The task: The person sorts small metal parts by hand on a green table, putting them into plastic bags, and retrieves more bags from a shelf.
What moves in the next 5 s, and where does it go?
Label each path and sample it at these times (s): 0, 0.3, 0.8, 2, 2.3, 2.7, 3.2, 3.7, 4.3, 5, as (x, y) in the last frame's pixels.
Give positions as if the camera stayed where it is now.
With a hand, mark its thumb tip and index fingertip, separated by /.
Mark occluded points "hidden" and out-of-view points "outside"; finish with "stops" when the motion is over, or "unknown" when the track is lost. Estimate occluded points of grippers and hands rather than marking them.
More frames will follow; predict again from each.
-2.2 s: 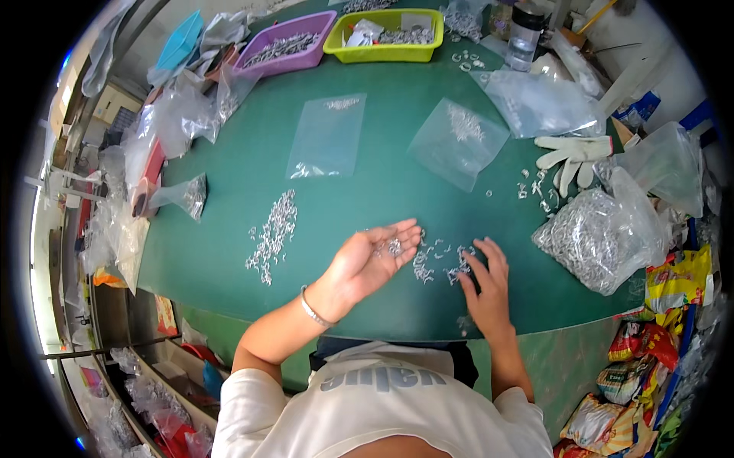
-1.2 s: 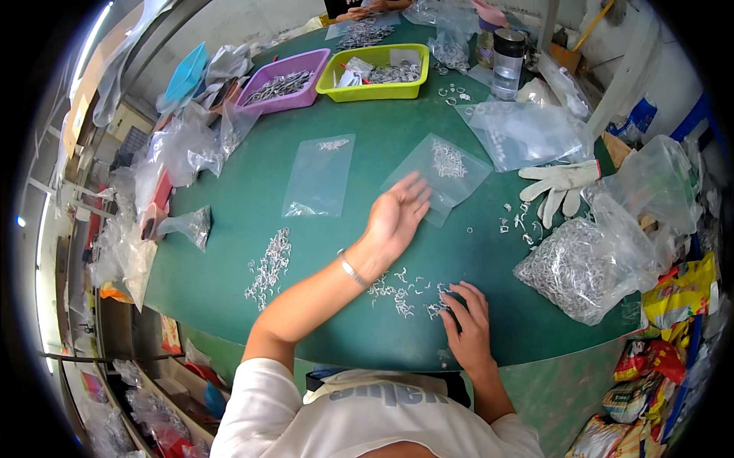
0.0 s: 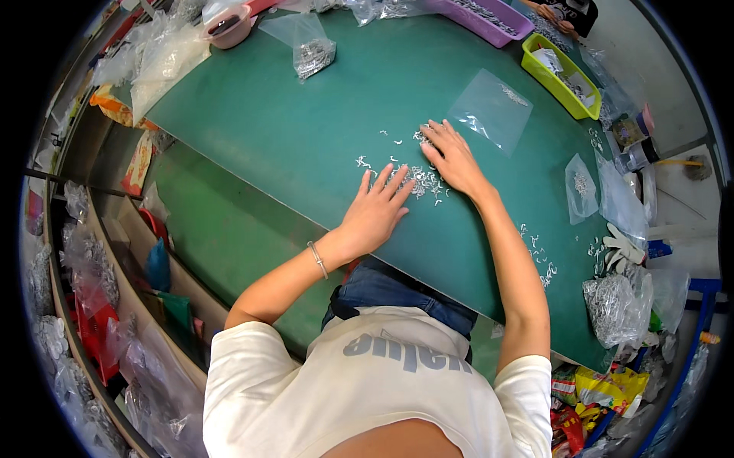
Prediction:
pile of small curved metal parts: (422, 180) (406, 185) (401, 182) stops
small silver metal piece: hidden hidden hidden hidden (488, 202) (518, 239) (519, 246) (533, 251) hidden hidden
left hand: (400, 212)/(408, 182) (408, 232)/(423, 205) (422, 272)/(444, 251) (352, 27)/(348, 27) (486, 202)/(482, 202) (514, 235)/(514, 233) (515, 244)/(524, 232) (526, 250)/(526, 248) (471, 218)/(469, 215) (232, 451)/(231, 451)
right hand: (421, 153)/(423, 128) (449, 251)/(443, 216) (474, 258)/(474, 235) (454, 223)/(453, 204) (489, 223)/(499, 203) (520, 244)/(527, 235) (519, 250)/(528, 240) (533, 255)/(539, 249) (524, 253)/(519, 243) (469, 233)/(461, 225)

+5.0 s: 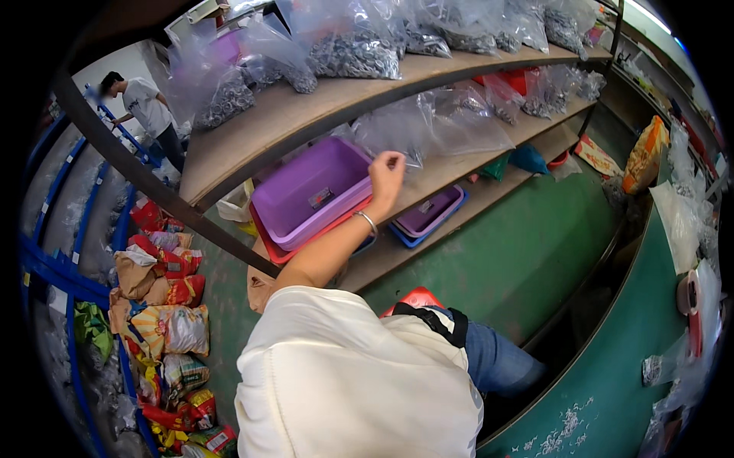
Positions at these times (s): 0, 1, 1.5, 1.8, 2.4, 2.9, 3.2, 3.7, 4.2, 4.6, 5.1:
left hand: (401, 156)/(401, 155) (264, 18)/(269, 17) (260, 24)/(259, 27) (254, 33)/(252, 36) (263, 36)/(269, 28) (325, 3)/(322, 1) outside (548, 418)/(563, 428) (564, 424)/(583, 430) (551, 433)/(563, 444) (531, 425)/(547, 442)
right hand: outside (523, 440)/(525, 436) (521, 438)/(523, 432) (520, 437)/(524, 431) (511, 428)/(516, 424) (510, 425)/(516, 423) (516, 426)/(522, 424) outside outside (527, 457)/(540, 455) (505, 453)/(530, 455)

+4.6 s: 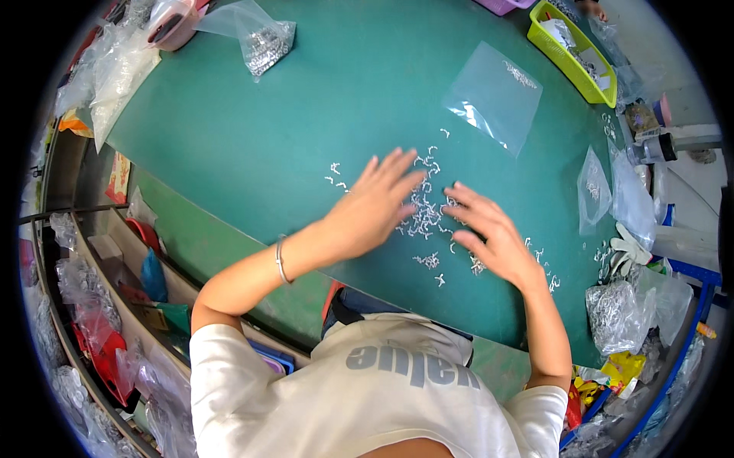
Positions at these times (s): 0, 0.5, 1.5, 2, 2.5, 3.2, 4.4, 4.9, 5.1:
pile of small curved metal parts: (413, 206) (396, 203) stops
smaller pile of curved metal parts: (542, 268) (542, 268) (521, 256) (520, 254) (522, 254) (516, 250) (498, 241) (509, 254) (512, 255)
left hand: (407, 208)/(421, 171) (405, 246)/(424, 209) (417, 253)/(438, 244) (427, 260)/(444, 235) (457, 272)/(476, 250) (492, 239)/(503, 209) (445, 235)/(461, 211) (451, 282)/(469, 254) (454, 298)/(472, 271)
right hand: (452, 237)/(446, 204) (452, 274)/(449, 227) (464, 282)/(471, 251) (465, 282)/(476, 248) (479, 284)/(495, 257) (495, 265)/(520, 241) (515, 268)/(525, 244) (501, 283)/(513, 256) (489, 286)/(496, 256)

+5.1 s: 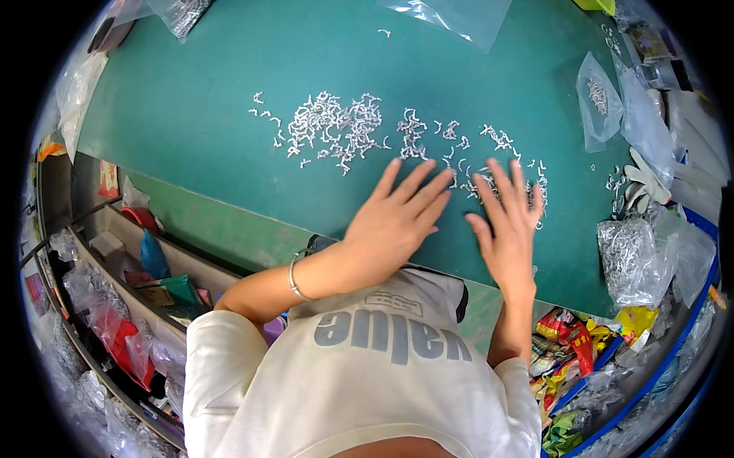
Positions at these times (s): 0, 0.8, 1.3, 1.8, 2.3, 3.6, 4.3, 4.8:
smaller pile of curved metal parts: (499, 175) (507, 177) (520, 189) (526, 193) (527, 187) (525, 175) (536, 196) (536, 196)
left hand: (428, 231)/(445, 196) (434, 209)/(454, 178) (409, 222)/(431, 195) (394, 236)/(421, 210) (403, 246)/(432, 225) (364, 191)/(408, 153) (398, 184)/(424, 149) (407, 209)/(447, 174)
right hand: (472, 215)/(477, 177) (474, 216)/(490, 173) (468, 235)/(473, 199) (459, 241)/(470, 203) (464, 224)/(471, 185) (468, 195)/(465, 162) (449, 168)/(443, 136) (462, 180)/(460, 140)

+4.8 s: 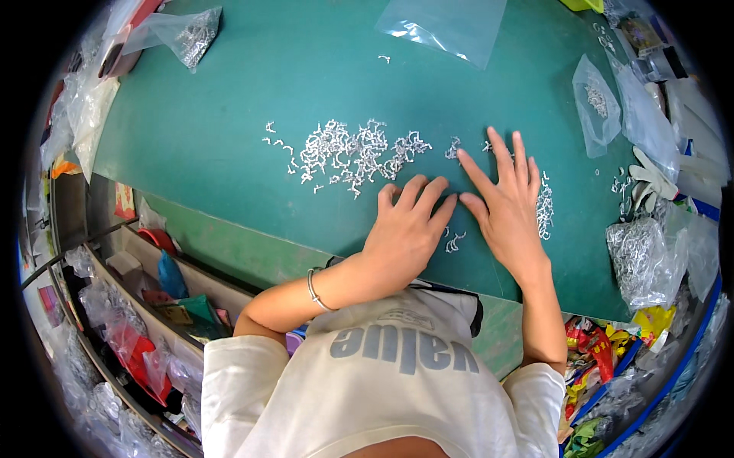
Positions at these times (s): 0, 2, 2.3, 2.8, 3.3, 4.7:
smaller pile of curved metal parts: (541, 206) (534, 198) (544, 205) (549, 214) (549, 214) (557, 212)
left hand: (416, 228)/(453, 192) (446, 172)/(489, 148) (438, 204)/(491, 186) (458, 266)/(484, 210) (452, 249)/(468, 207) (479, 241)/(516, 229)
right hand: (468, 195)/(463, 157) (484, 226)/(487, 191) (507, 228)/(513, 197) (510, 266)/(524, 238) (465, 277)/(486, 239) (531, 267)/(551, 241)

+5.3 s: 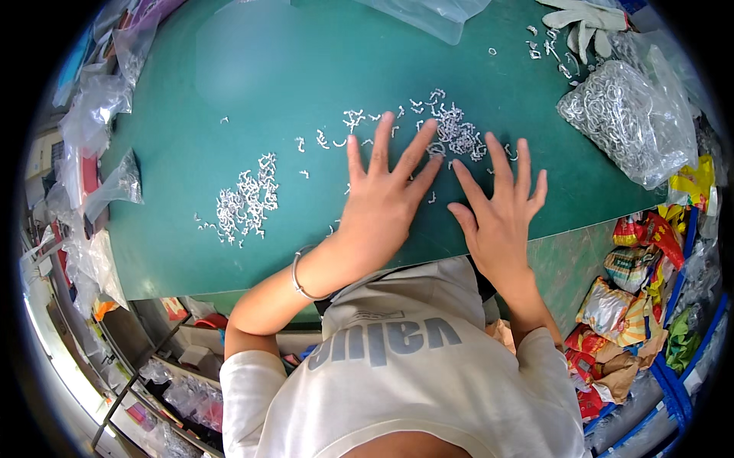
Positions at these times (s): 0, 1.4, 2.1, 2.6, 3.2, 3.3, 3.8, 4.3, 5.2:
left hand: (386, 195)/(438, 160) (408, 176)/(432, 182) (404, 180)/(415, 147) (415, 191)/(441, 153) (395, 195)/(434, 154) (396, 191)/(439, 154) (389, 200)/(432, 171) (388, 207)/(426, 182) (387, 203)/(425, 170)
right hand: (449, 203)/(458, 167) (436, 200)/(442, 185) (554, 76)/(563, 71) (483, 193)/(477, 158) (464, 187)/(465, 151) (462, 190)/(461, 156) (450, 241)/(444, 198) (464, 207)/(459, 162) (441, 208)/(435, 162)

